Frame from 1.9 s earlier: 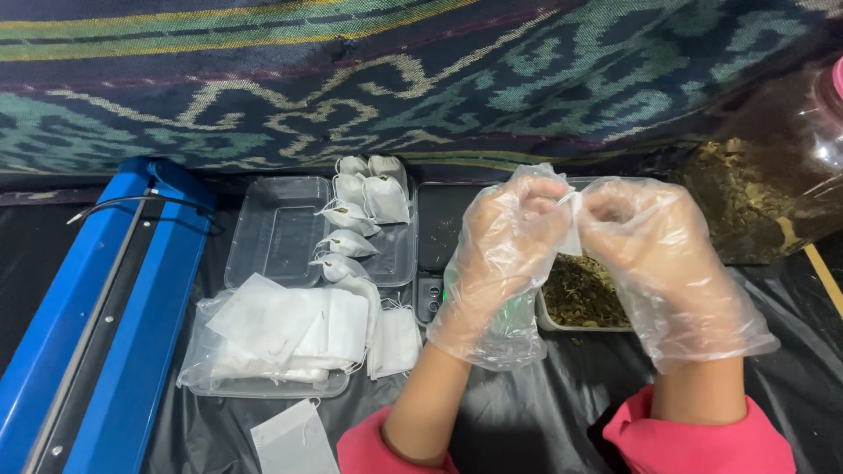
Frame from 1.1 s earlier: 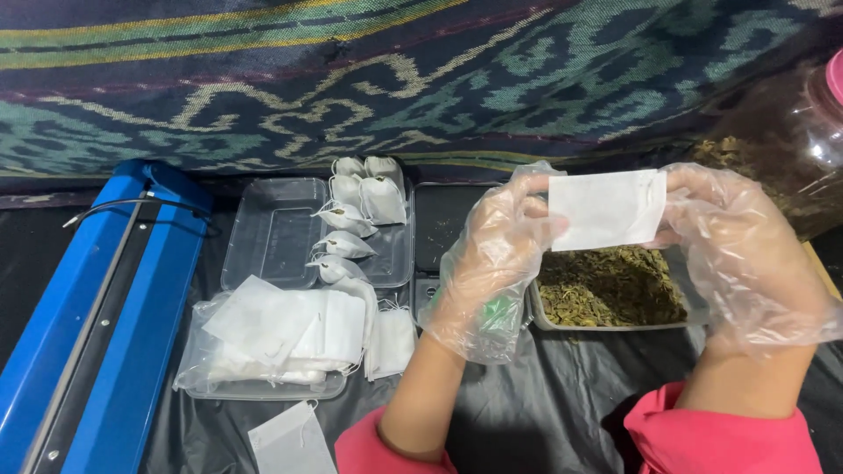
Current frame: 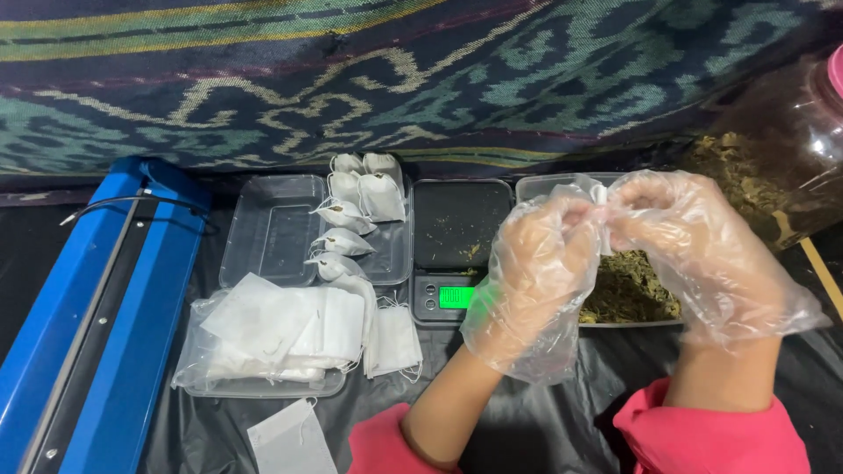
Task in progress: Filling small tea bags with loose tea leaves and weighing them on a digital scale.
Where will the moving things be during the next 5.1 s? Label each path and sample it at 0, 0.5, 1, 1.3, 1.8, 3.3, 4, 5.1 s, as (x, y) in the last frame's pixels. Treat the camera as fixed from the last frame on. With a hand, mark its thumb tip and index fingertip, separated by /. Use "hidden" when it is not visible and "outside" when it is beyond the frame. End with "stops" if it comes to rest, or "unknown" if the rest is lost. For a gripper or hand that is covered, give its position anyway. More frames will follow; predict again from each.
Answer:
white paper tea bag: (602, 221) (595, 224) (588, 213) (581, 214) (591, 223) (600, 222) (605, 221) (576, 215)
left hand: (599, 212)/(592, 221) (589, 219)/(580, 227) (579, 216)/(578, 213) (574, 217)/(578, 208) (614, 271)/(594, 175) (580, 244)/(579, 206) (613, 246)/(601, 177) (586, 235)/(569, 187)
right hand: (600, 224)/(605, 226) (594, 218)/(597, 224) (597, 219)/(597, 224) (611, 215)/(608, 225) (608, 221)/(617, 247) (622, 226)/(617, 249) (616, 218)/(640, 254) (616, 225)/(602, 215)

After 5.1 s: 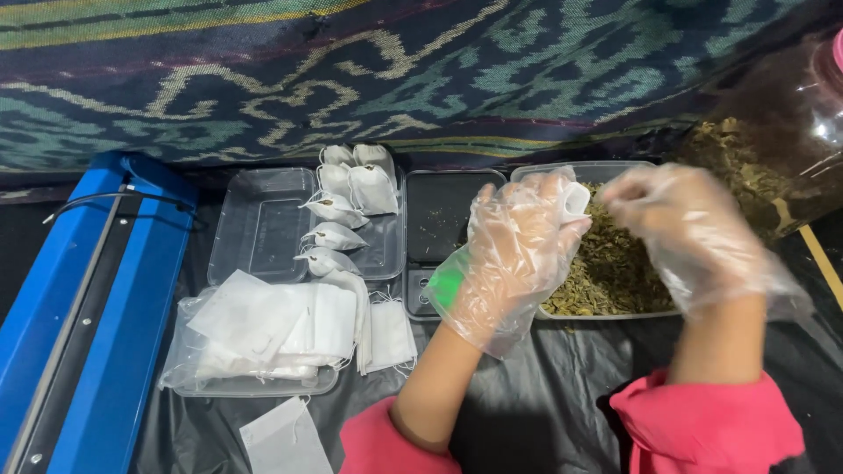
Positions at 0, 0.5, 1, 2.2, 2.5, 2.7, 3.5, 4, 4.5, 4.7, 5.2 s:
white paper tea bag: (573, 204) (582, 214) (584, 221) (596, 237) (597, 237) (596, 237) (597, 234) (598, 235) (600, 239) (600, 235) (599, 232)
left hand: (584, 225)/(565, 175) (591, 240)/(583, 186) (595, 245)/(580, 191) (615, 258)/(586, 221) (614, 258)/(587, 221) (613, 257)/(586, 225) (612, 255)/(583, 232) (600, 251)/(583, 216) (624, 270)/(581, 197) (620, 252)/(586, 207) (610, 249)/(586, 199)
right hand: (614, 215)/(600, 204) (604, 264)/(597, 242) (606, 261)/(601, 254) (622, 239)/(611, 214) (624, 237)/(608, 215) (621, 236)/(610, 216) (615, 238)/(611, 216) (630, 229)/(611, 241) (608, 233)/(628, 244) (607, 227)/(628, 243) (635, 259)/(627, 239)

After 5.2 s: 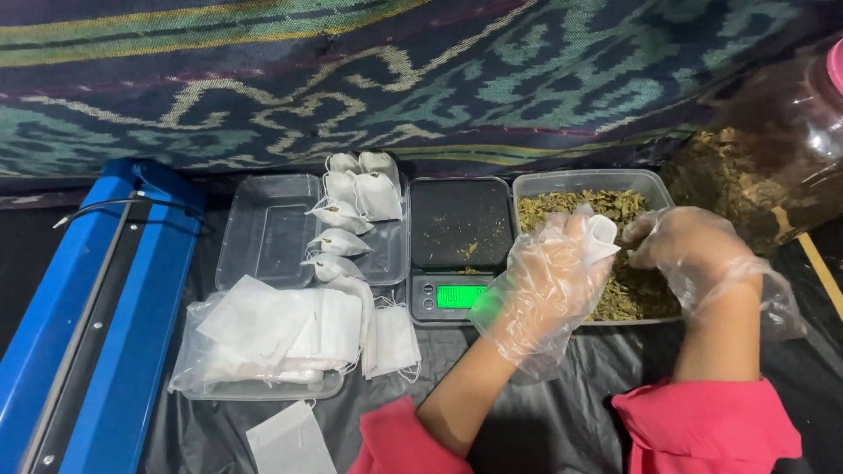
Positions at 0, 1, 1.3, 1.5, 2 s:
right hand: (635, 265)/(628, 246) (619, 263)/(606, 249) (639, 232)/(639, 219) (627, 239)/(625, 223) (613, 235)/(609, 223)

